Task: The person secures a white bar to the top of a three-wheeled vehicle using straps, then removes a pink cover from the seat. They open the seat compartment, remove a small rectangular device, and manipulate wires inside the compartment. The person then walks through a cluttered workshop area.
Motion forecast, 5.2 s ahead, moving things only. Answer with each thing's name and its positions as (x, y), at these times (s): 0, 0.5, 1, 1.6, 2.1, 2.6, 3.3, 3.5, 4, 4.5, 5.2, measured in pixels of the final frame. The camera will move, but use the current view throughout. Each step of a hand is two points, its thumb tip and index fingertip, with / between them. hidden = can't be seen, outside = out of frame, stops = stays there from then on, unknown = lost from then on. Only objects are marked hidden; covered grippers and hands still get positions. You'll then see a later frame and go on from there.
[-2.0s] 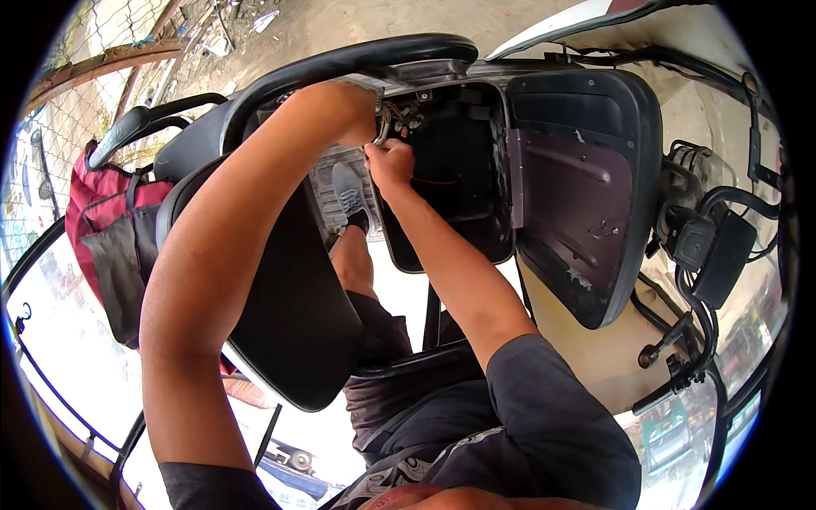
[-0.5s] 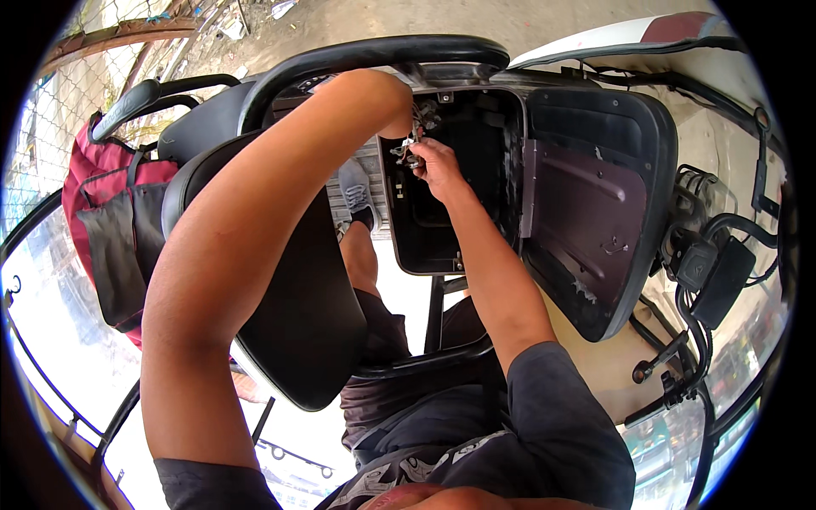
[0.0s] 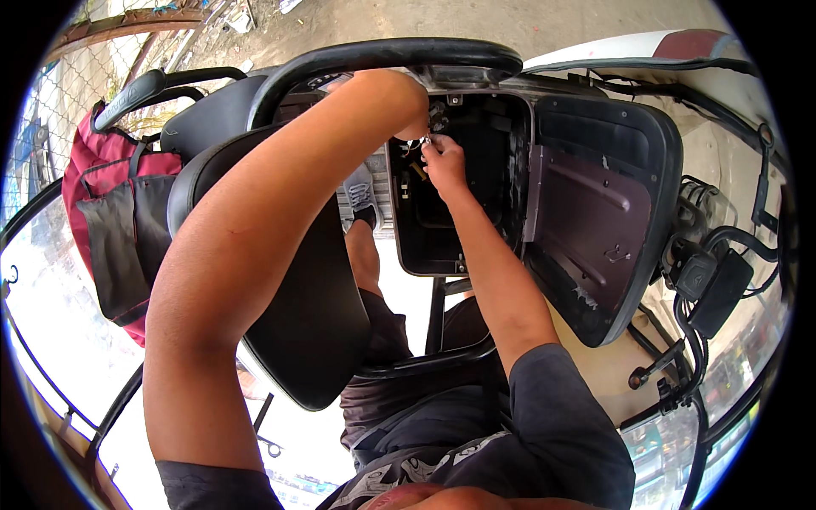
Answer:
multicolored wire harness with connectors: (423, 138) (404, 149) (404, 148) (403, 147) (403, 149) hidden hidden hidden hidden hidden (422, 119)
ribbed silver controller box: (334, 84) (336, 85) (330, 89) (336, 85) (338, 85) (337, 88) (333, 94) (333, 95) (331, 93) (334, 88) (374, 89)
left hand: (397, 123)/(386, 119) (393, 124)/(388, 119) (386, 130)/(382, 124) (388, 125)/(380, 121) (390, 131)/(382, 120) (401, 139)/(394, 120) (395, 134)/(389, 118) (395, 133)/(389, 114) (383, 138)/(379, 110) (393, 144)/(396, 113) (385, 144)/(384, 138)
right hand: (424, 144)/(426, 140) (415, 147)/(417, 140) (399, 135)/(406, 140) (410, 147)/(403, 145) (406, 146)/(402, 136) (390, 131)/(395, 126) (386, 132)/(395, 125) (385, 131)/(394, 123) (387, 135)/(393, 128) (393, 140)/(397, 131) (400, 145)/(400, 138)

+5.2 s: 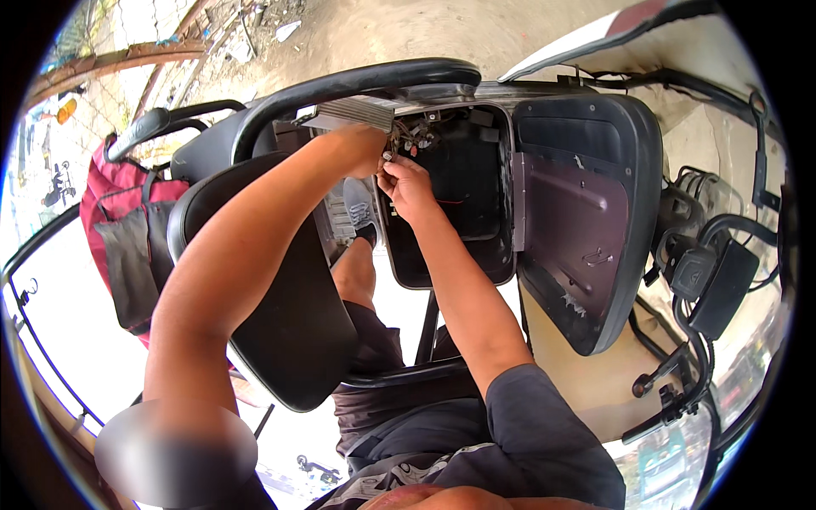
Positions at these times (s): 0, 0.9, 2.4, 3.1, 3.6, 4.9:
ribbed silver controller box: (353, 115) (351, 112) (339, 111) stops
left hand: (367, 165)/(367, 160) (377, 158)/(367, 154) (383, 148)/(381, 151) (381, 147)/(379, 148) (380, 146)/(379, 146) (386, 145)/(386, 147)
right hand: (385, 164)/(385, 158) (387, 161)/(382, 154) (405, 151)/(403, 155) (403, 153)/(402, 154) (406, 153)/(410, 154) (405, 150)/(409, 151)

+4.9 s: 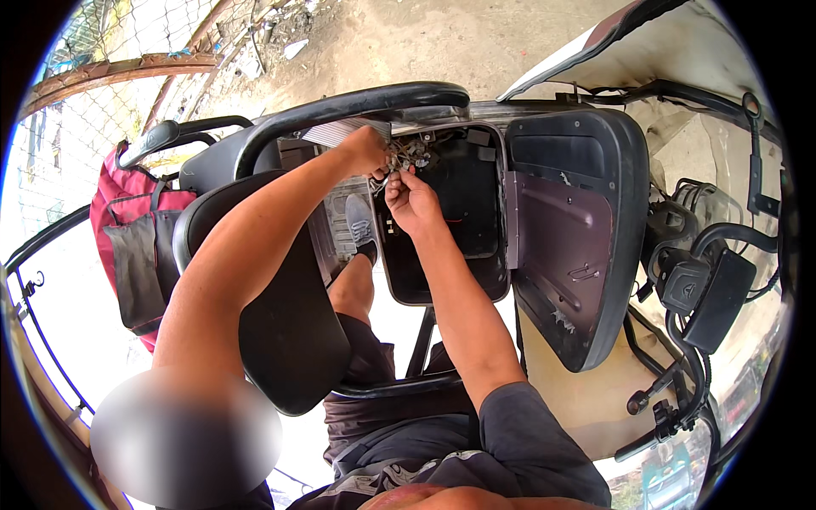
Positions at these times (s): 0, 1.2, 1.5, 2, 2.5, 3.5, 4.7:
left hand: (384, 165)/(384, 166) (382, 162)/(385, 159) (385, 163)/(387, 157) (391, 156)/(389, 154) (378, 158)/(370, 155) (343, 150)/(346, 148) (368, 197)/(370, 158)
right hand: (402, 169)/(405, 170) (403, 167)/(402, 167) (405, 163)/(403, 166) (402, 158)/(401, 162) (388, 174)/(387, 176) (430, 215)/(429, 205) (343, 163)/(358, 133)

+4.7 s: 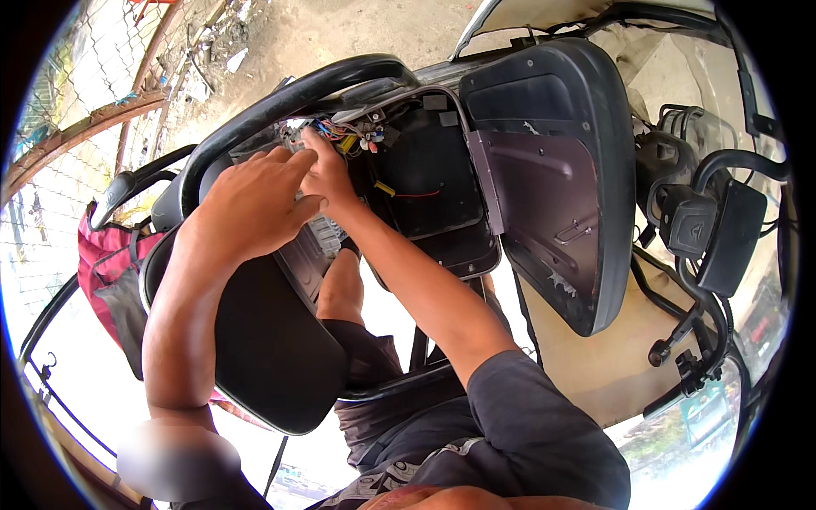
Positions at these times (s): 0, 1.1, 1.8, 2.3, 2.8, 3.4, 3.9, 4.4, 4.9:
gray foam blocks: (441, 110) (441, 110) (441, 110) (441, 110) (441, 110) (441, 110) (441, 110) (443, 106) (435, 135)
left hand: (313, 201)/(307, 158) (337, 239)/(306, 161) (312, 203)/(302, 142) (290, 178)/(278, 125) (290, 171)/(281, 121) (293, 173)/(284, 122) (292, 179)/(283, 124) (283, 196)/(277, 128) (288, 186)/(278, 124)
right hand: (296, 166)/(305, 130) (359, 169)/(367, 157) (372, 200)/(360, 187) (380, 197)/(381, 179) (275, 194)/(294, 165) (301, 230)/(307, 217) (414, 153)/(412, 157) (436, 98)/(452, 121) (438, 142)/(445, 139)

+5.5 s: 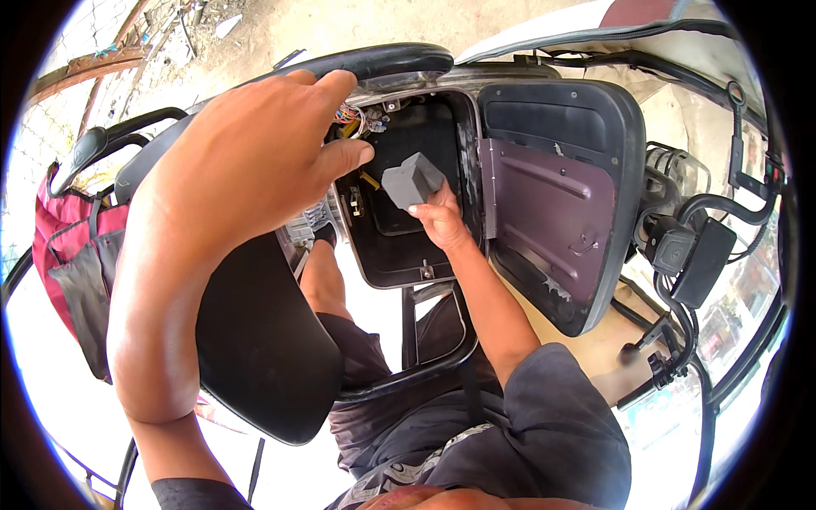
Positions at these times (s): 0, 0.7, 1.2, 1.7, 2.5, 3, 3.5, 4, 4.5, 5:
cable with red wire and yellow connector: (371, 181) (371, 181) (371, 181) (371, 181) (393, 198) (394, 225) (295, 219) (306, 212) stops
left hand: (342, 147)/(334, 84) (359, 129)/(344, 81) (357, 129)/(341, 78) (344, 144)/(337, 85) (362, 141)/(358, 59) (343, 137)/(335, 67) (353, 130)/(342, 66) (356, 126)/(344, 63) (356, 99)/(337, 51) (369, 75)/(370, 28)
right hand: (415, 211)/(421, 171) (320, 259)/(319, 219) (325, 245)/(318, 212) (345, 240)/(353, 237) (356, 185)/(363, 186) (369, 203)/(373, 208) (281, 227)/(287, 222) (291, 218)/(293, 219) (313, 270)/(328, 263) (450, 385)/(455, 375)

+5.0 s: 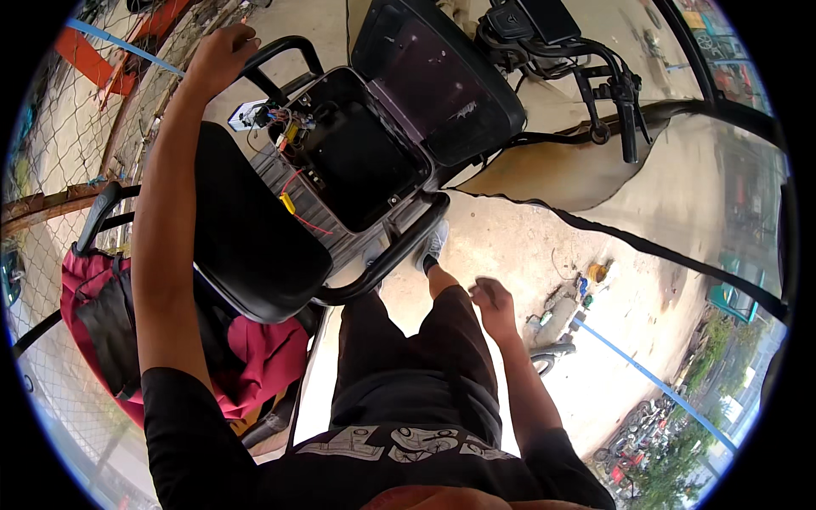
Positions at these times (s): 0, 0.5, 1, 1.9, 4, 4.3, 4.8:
left hand: (254, 44)/(250, 34) (292, 173)/(287, 157) (400, 310)/(395, 301) (422, 321)/(417, 327) (653, 150)/(648, 151) (663, 164)/(658, 166) (672, 124)/(669, 125)
right hand: (478, 293)/(478, 284) (473, 411)/(469, 413) (466, 427)/(466, 431) (493, 391)/(492, 389) (654, 245)/(653, 246) (688, 227)/(687, 227) (687, 213)/(686, 214)

